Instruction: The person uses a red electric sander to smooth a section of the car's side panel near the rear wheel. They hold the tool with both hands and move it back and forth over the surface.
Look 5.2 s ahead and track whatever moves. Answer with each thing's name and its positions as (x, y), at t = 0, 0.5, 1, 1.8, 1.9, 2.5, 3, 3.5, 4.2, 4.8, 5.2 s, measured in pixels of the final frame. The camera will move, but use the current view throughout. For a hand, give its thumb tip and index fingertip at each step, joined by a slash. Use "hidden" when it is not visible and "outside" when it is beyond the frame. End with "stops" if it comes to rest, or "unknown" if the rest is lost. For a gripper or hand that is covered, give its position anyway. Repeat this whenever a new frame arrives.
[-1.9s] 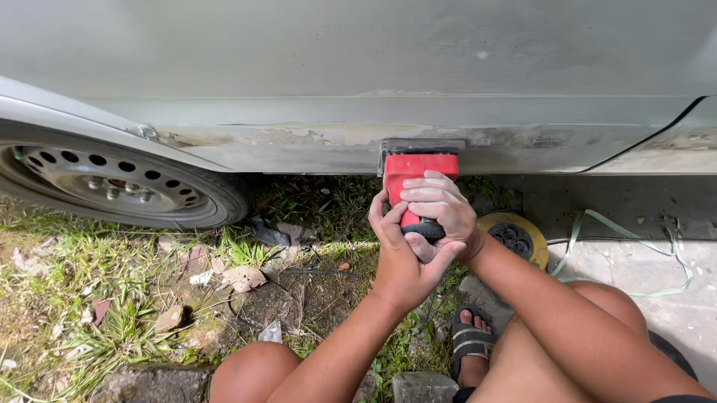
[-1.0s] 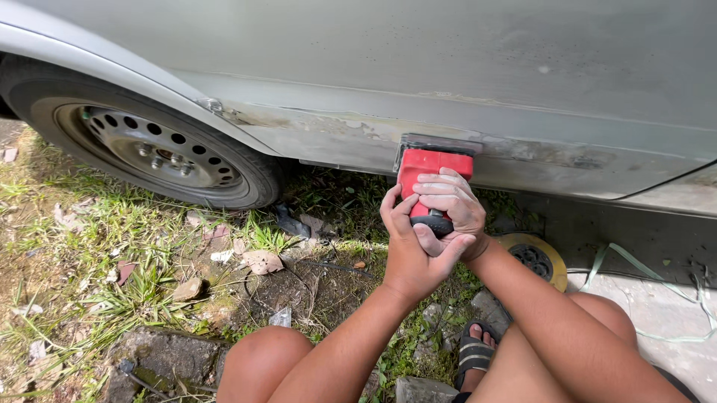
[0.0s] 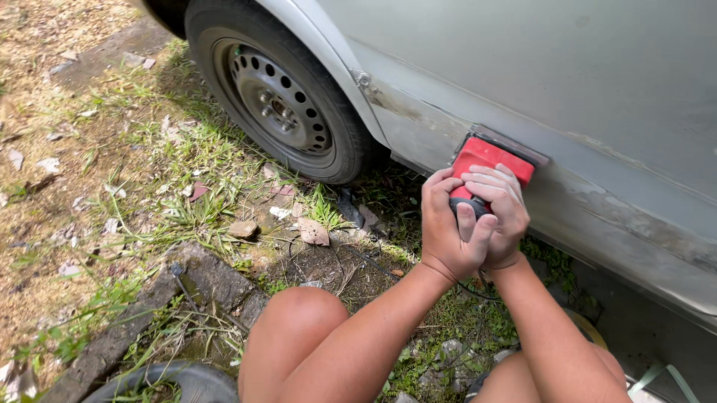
red electric sander: (488, 171) (473, 177) (471, 182) (394, 135) (383, 130) (479, 191) (435, 168) (428, 162) (420, 162) (421, 159) (473, 192)
left hand: (489, 223)/(462, 193) (476, 212)/(454, 183) (445, 201)/(451, 186) (358, 133)/(365, 138) (359, 131)/(361, 144) (466, 202)/(463, 211) (413, 176)/(420, 184) (411, 169)/(416, 183) (397, 169)/(402, 177) (400, 164)/(401, 183) (460, 200)/(456, 213)
right hand: (463, 216)/(467, 192) (445, 209)/(454, 196) (470, 245)/(510, 199) (401, 202)/(433, 193) (385, 195)/(416, 191) (480, 270)/(518, 262) (427, 238)/(456, 237) (423, 228)/(450, 228) (427, 239)/(445, 236) (427, 230)/(451, 235) (477, 268)/(507, 273)

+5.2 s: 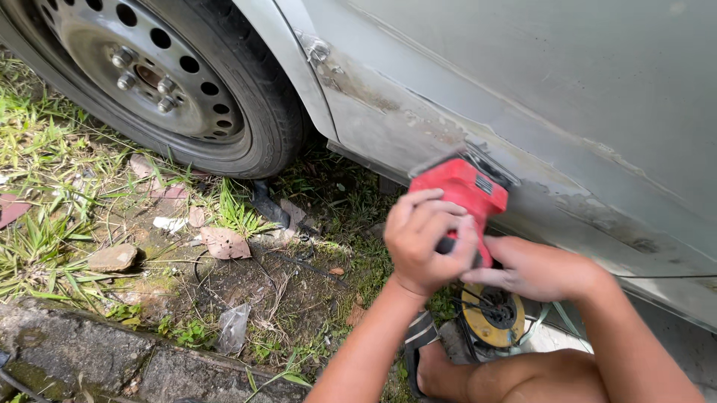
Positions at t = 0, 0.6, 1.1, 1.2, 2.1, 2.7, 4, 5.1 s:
red electric sander: (463, 201) (454, 198) (461, 199) (457, 198) (397, 159) (423, 176) (419, 167) (416, 171)
left hand: (467, 221)/(463, 237) (455, 219)/(452, 235) (462, 225)/(462, 232) (459, 222)/(457, 236) (368, 170)/(373, 191) (410, 192)/(411, 209) (397, 181)/(396, 207) (394, 184)/(395, 200)
right hand: (467, 285)/(495, 284) (459, 281)/(484, 280) (466, 286)/(512, 281) (464, 286)/(507, 273) (416, 235)/(432, 230) (448, 250)/(458, 256) (440, 242)/(456, 257) (441, 242)/(465, 257)

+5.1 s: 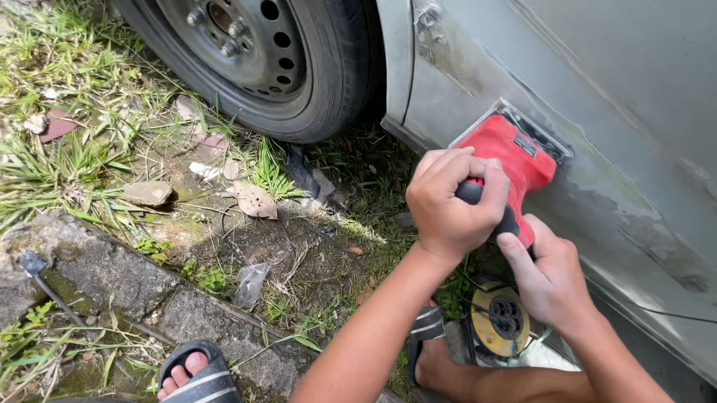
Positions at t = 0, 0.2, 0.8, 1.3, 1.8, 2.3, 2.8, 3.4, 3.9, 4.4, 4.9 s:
red electric sander: (505, 165) (499, 168) (500, 164) (499, 166) (518, 178) (510, 167) (496, 184) (491, 155) (522, 178) (496, 167) (501, 168)
left hand: (491, 171)/(488, 188) (486, 171)/(479, 195) (489, 173)/(481, 196) (485, 172)/(483, 193) (505, 183)/(498, 207) (497, 174)/(491, 196) (487, 188)/(482, 210) (477, 161)/(470, 185) (549, 209)/(536, 210) (503, 189)/(499, 198) (508, 189)/(503, 199)
right hand: (506, 243)/(526, 262) (506, 238)/(517, 264) (503, 240)/(514, 263) (498, 242)/(514, 262) (514, 249)/(523, 273) (505, 243)/(514, 265) (495, 255)/(510, 273) (481, 213)/(491, 240) (492, 258)/(512, 273) (464, 246)/(505, 255) (469, 245)/(511, 257)

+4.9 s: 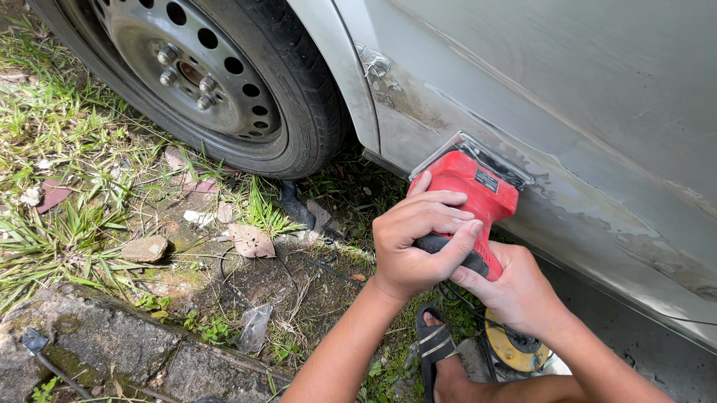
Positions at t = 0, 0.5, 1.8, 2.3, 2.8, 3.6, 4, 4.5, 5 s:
red electric sander: (468, 198) (469, 198) (465, 196) (467, 195) (467, 195) (467, 196) (455, 203) (441, 224) (472, 205)
left hand: (472, 228)/(467, 241) (475, 227)/(466, 243) (474, 221)/(467, 234) (476, 221)/(469, 235) (477, 220)/(468, 235) (475, 220)/(467, 235) (454, 222)/(447, 238) (468, 234)/(427, 281) (490, 247)/(478, 241)
right hand: (451, 277)/(495, 284) (450, 276)/(493, 284) (446, 268)/(477, 289) (447, 269)/(477, 289) (447, 268)/(476, 289) (445, 266)/(474, 287) (434, 268)/(461, 288) (449, 278)/(474, 296) (466, 281)/(483, 280)

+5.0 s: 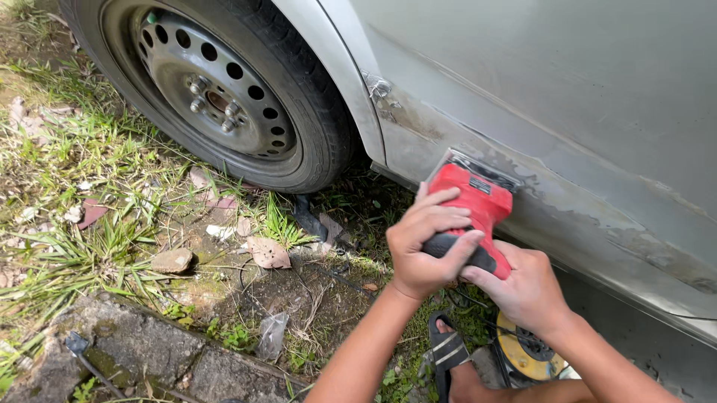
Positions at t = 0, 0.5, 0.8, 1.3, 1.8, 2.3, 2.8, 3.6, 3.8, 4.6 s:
red electric sander: (468, 206) (476, 195) (475, 201) (453, 196) (463, 204) (468, 203) (474, 200) (475, 207) (478, 214) (476, 206)
left hand: (482, 238)/(471, 233) (479, 225)/(472, 233) (471, 226)/(465, 234) (450, 217)/(447, 225) (460, 222)/(454, 229) (464, 226)/(461, 233) (471, 225)/(467, 232) (473, 224)/(469, 233) (478, 230)/(474, 237) (471, 228)/(467, 237)
right hand: (468, 278)/(484, 277) (468, 272)/(495, 277) (459, 270)/(487, 276) (443, 265)/(471, 274) (451, 269)/(481, 277) (459, 271)/(482, 280) (462, 270)/(486, 280) stops

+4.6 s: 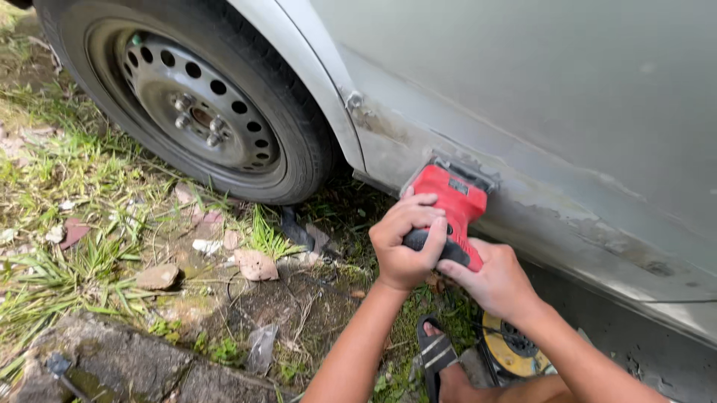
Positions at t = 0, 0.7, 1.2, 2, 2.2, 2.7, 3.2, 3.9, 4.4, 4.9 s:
left hand: (443, 225)/(440, 234) (442, 217)/(439, 226) (445, 224)/(442, 232) (427, 216)/(430, 224) (426, 219)/(430, 228) (437, 223)/(435, 233) (440, 223)/(438, 233) (449, 224)/(445, 234) (443, 218)/(438, 231) (432, 221)/(432, 231)
right hand: (443, 271)/(465, 281) (442, 264)/(465, 272) (439, 270)/(464, 275) (433, 264)/(452, 266) (435, 266)/(454, 268) (438, 271)/(460, 280) (438, 269)/(464, 275) (446, 270)/(461, 281) (439, 265)/(464, 273) (436, 269)/(457, 276)

